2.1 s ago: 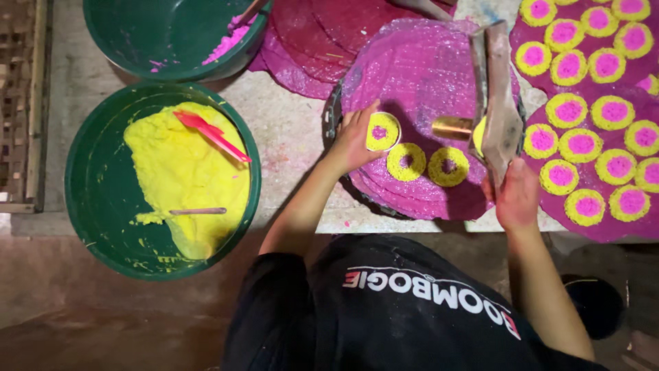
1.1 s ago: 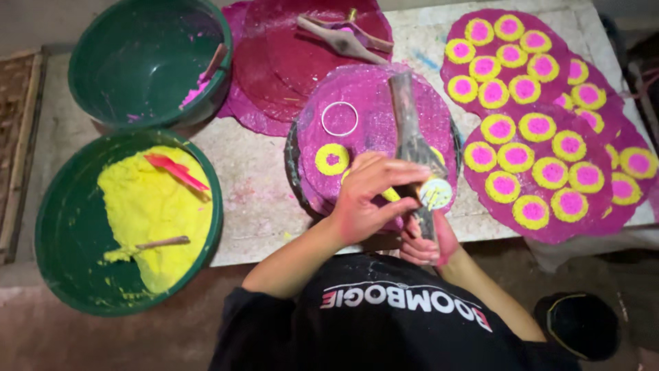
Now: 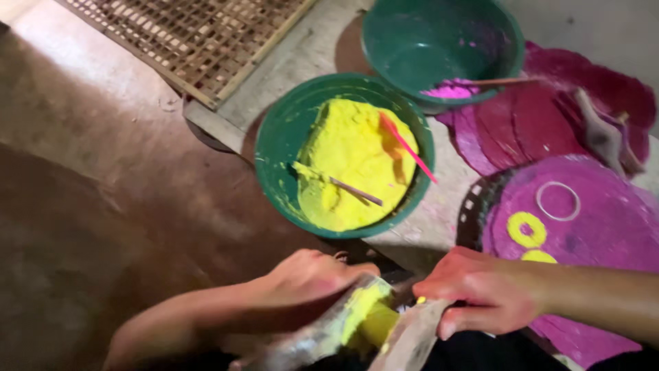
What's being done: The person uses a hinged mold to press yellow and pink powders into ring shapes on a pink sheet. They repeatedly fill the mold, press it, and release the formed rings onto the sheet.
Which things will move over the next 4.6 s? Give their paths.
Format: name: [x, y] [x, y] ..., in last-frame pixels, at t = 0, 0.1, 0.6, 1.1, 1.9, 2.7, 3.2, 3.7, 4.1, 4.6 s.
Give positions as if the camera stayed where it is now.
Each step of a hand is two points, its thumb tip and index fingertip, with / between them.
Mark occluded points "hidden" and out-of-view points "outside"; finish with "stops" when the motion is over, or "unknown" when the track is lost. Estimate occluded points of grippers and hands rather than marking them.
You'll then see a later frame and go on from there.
wooden press mold with brass barrel: [348, 317] [303, 268] [213, 147] [229, 135] [272, 150] [289, 169] [287, 166] [272, 170] [276, 155] [248, 122]
wooden press plunger: [410, 335] [375, 301] [240, 95] [225, 87] [292, 101] [320, 123] [314, 121] [284, 118] [293, 109] [246, 71]
wooden-handled dough knife: [340, 185] [340, 185] [340, 185] [319, 148] [365, 173] [329, 160] [356, 146] [338, 144] [321, 152] [309, 177]
left hand: [353, 299]/[361, 288] [308, 249]/[320, 240] [245, 157]/[247, 140] [248, 127]/[225, 104] [288, 147]/[279, 115] [301, 175]/[297, 140] [304, 172]/[293, 132] [281, 158]/[269, 123] [282, 157]/[272, 120] [262, 125]/[248, 105]
right hand: [448, 329]/[436, 307] [411, 295]/[415, 283] [307, 145]/[314, 127] [326, 149]/[308, 141] [369, 172]/[353, 165] [338, 173]/[325, 161] [383, 155]/[352, 138] [384, 150]/[363, 134] [356, 160]/[346, 146] [329, 186]/[322, 171]

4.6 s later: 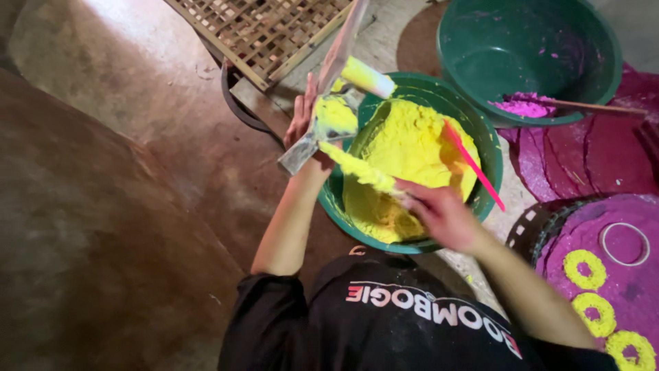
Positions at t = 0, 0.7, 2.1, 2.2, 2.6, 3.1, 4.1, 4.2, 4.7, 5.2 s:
wooden press mold with brass barrel: [332, 118] [359, 135] [366, 127] [374, 131] [332, 103] [443, 200] [600, 253] [658, 281] outside outside
wooden press plunger: [340, 64] [367, 60] [397, 62] [397, 61] [342, 36] [580, 165] [656, 301] outside outside outside
white guide ring: [625, 244] [625, 244] [625, 244] [625, 244] [625, 244] [625, 244] [625, 244] [625, 244] [625, 244] [561, 224]
wooden-handled dough knife: [381, 182] [402, 160] [436, 138] [433, 145] [405, 140] [398, 130] stops
round black tray topped with pink sheets: [602, 283] [602, 283] [602, 283] [602, 283] [602, 283] [602, 283] [602, 283] [602, 283] [599, 248] [650, 249]
left hand: [346, 124]/[335, 100] [366, 134]/[327, 82] [390, 155]/[392, 136] [391, 161]/[387, 120] [356, 128]/[324, 72] [448, 239]/[465, 222] [547, 239]/[583, 226] [585, 193]/[598, 159] [506, 221]/[499, 199] [541, 247]/[549, 237]
right hand: [409, 199]/[401, 181] [415, 180]/[411, 158] [433, 141]/[434, 130] [429, 141]/[427, 132] [418, 154]/[415, 136] [630, 197]/[586, 126] [607, 361]/[586, 306] [613, 367]/[627, 333] outside/[658, 359] [617, 368]/[646, 352]

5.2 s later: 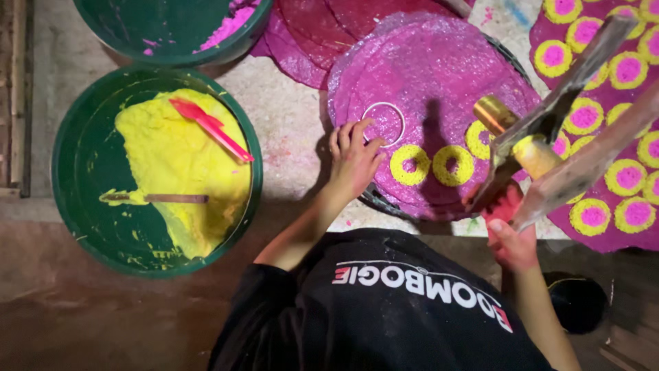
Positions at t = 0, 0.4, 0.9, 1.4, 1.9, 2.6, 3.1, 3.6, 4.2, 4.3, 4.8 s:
wooden press mold with brass barrel: [525, 139] [445, 139] [422, 146] [395, 134] [391, 109] [503, 122] [540, 152] [527, 153] [504, 144] [486, 139] [386, 132]
wooden press plunger: [564, 180] [493, 158] [462, 124] [423, 118] [420, 102] [557, 123] [590, 173] [575, 170] [548, 161] [529, 153] [409, 113]
white guide ring: [383, 125] [386, 130] [386, 130] [386, 130] [386, 130] [391, 133] [399, 85] [376, 123] [381, 134] stops
left hand: [385, 156]/[384, 142] [397, 130]/[403, 96] [357, 73]/[377, 47] [330, 58]/[350, 58] [338, 31]/[350, 36] [394, 147]/[394, 85] [398, 102]/[384, 37] [336, 142]/[311, 119] [377, 162]/[381, 150] [379, 153]/[379, 127] [307, 58]/[329, 71]
right hand: [488, 219]/[505, 179] [497, 210]/[450, 190] [493, 153]/[474, 181] [450, 133]/[454, 176] [444, 126]/[445, 150] [589, 156]/[531, 159] [597, 212]/[520, 196] [579, 213]/[509, 181] [563, 199]/[513, 192] [545, 192]/[487, 175] [437, 126]/[449, 143]

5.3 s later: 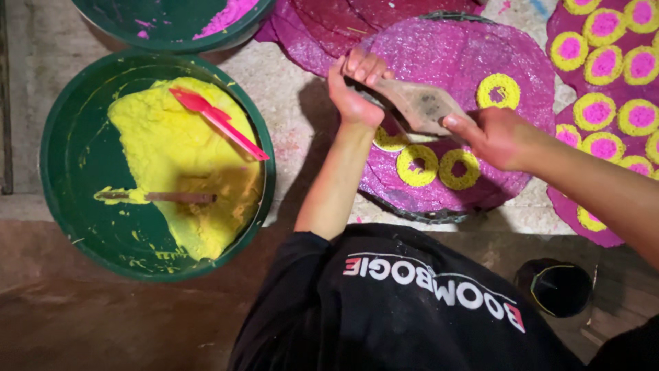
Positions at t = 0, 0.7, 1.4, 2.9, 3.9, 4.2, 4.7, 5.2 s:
wooden press mold with brass barrel: [404, 122] [414, 125] [571, 136] outside outside [6, 285] [20, 275] [36, 290]
wooden press plunger: [427, 106] [437, 109] [607, 142] outside outside outside outside outside
white guide ring: [390, 131] [390, 131] [409, 122] [439, 138] stops
wooden-handled dough knife: [155, 196] [155, 196] [155, 196] [155, 196] [142, 191] [141, 196] [139, 207] [135, 224]
left hand: [343, 56]/[350, 72] [349, 60]/[358, 75] [406, 152]/[411, 84] outside [6, 272]/outside [26, 266]/outside [40, 255]/outside [61, 270]/outside
right hand: [446, 121]/[465, 142] [464, 119]/[487, 138] [610, 191]/[541, 189] outside [130, 228]/[122, 213] [96, 218]/[100, 212] [136, 234]/[145, 226] [103, 266]/[107, 251]

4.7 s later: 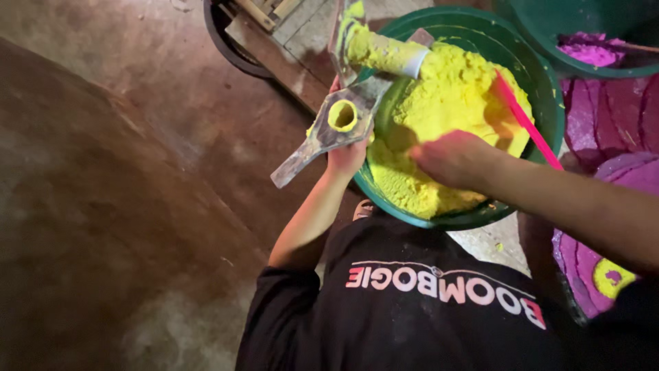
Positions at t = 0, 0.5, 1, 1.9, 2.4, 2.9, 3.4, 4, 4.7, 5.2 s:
wooden press mold with brass barrel: [343, 116] [401, 147] [409, 173] [381, 163] [387, 138] [377, 104] [381, 97] [555, 231] [636, 289] outside
wooden press plunger: [353, 46] [447, 83] [473, 133] [438, 93] [434, 79] [399, 33] [394, 19] outside outside outside
wooden-handled dough knife: [454, 151] [505, 171] [443, 184] [487, 146] [455, 157] [424, 178] [435, 168] [492, 162] stops
left hand: [372, 119]/[355, 92] [422, 150]/[416, 95] [440, 179]/[450, 139] [405, 153]/[400, 96] [402, 146]/[399, 91] [397, 102]/[383, 65] [387, 99]/[346, 39] [552, 276]/[578, 263] outside outside
right hand: [429, 164]/[436, 164] [548, 193]/[522, 180] [489, 201]/[475, 177] [581, 203]/[545, 151] [495, 189]/[479, 164] [448, 206]/[440, 175] [452, 191]/[443, 165] outside outside outside

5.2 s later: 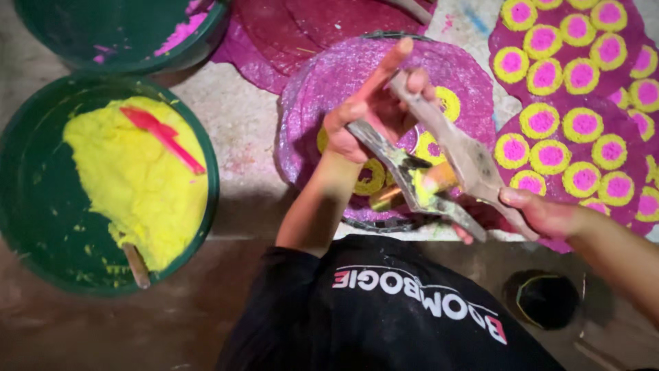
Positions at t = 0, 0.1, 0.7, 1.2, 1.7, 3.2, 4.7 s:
wooden press mold with brass barrel: [412, 185] [420, 178] [411, 140] [415, 140] [399, 135] [486, 137] [375, 109]
wooden press plunger: [468, 167] [478, 162] [446, 124] [448, 130] [427, 123] [532, 142] [390, 91]
white guide ring: [405, 139] [405, 139] [405, 139] [405, 139] [405, 139] [374, 111] [376, 116]
left hand: [356, 109]/[402, 63] [372, 106]/[400, 84] [351, 54]/[367, 56] [361, 64]/[374, 66] [354, 46]/[364, 53] [388, 103]/[367, 53] [313, 39]/[324, 49]
right hand: [499, 186]/[460, 200] [507, 187]/[463, 201] [482, 143]/[461, 177] [475, 147]/[467, 180] [454, 146]/[450, 179] [558, 178]/[489, 184] [413, 104]/[427, 131]

